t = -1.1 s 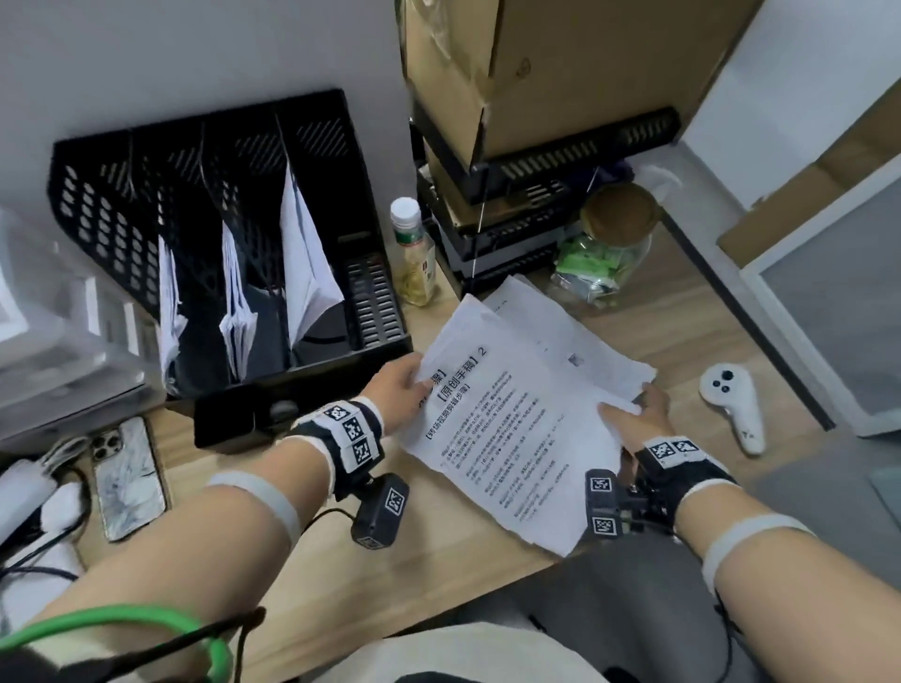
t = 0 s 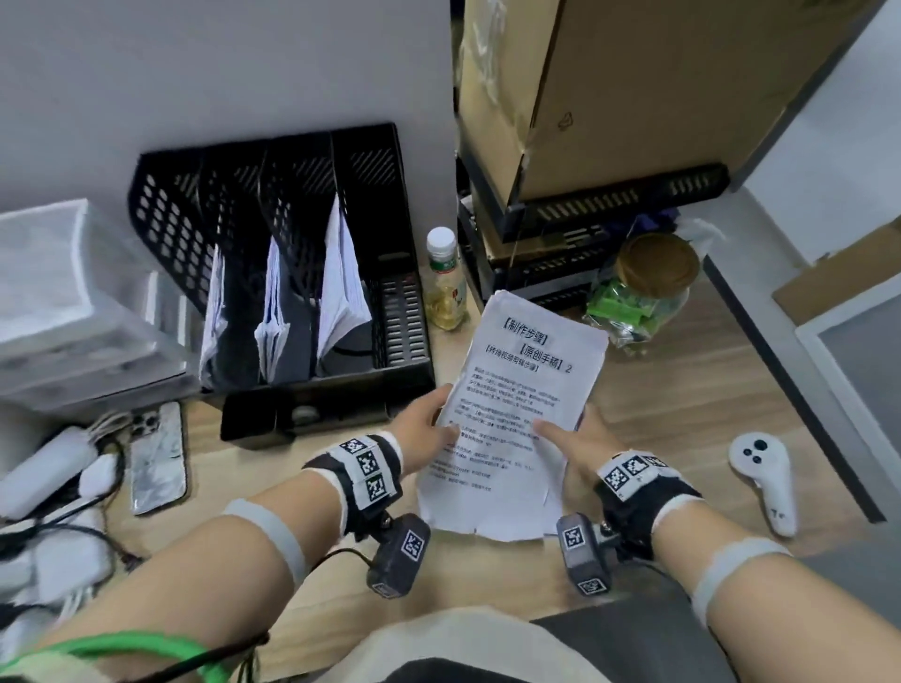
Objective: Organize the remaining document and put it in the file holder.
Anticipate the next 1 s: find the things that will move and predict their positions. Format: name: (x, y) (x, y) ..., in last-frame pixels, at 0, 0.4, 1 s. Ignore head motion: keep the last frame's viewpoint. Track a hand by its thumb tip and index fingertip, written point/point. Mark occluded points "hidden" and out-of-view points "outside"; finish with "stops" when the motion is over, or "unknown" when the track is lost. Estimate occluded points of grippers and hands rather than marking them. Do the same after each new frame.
stack of white printed papers: (514, 413) (455, 365) (374, 199)
left hand: (459, 429)/(476, 394) (428, 384)/(459, 351) (415, 364)/(353, 281)
right hand: (528, 426)/(561, 416) (418, 307)/(465, 284) (364, 207)/(352, 176)

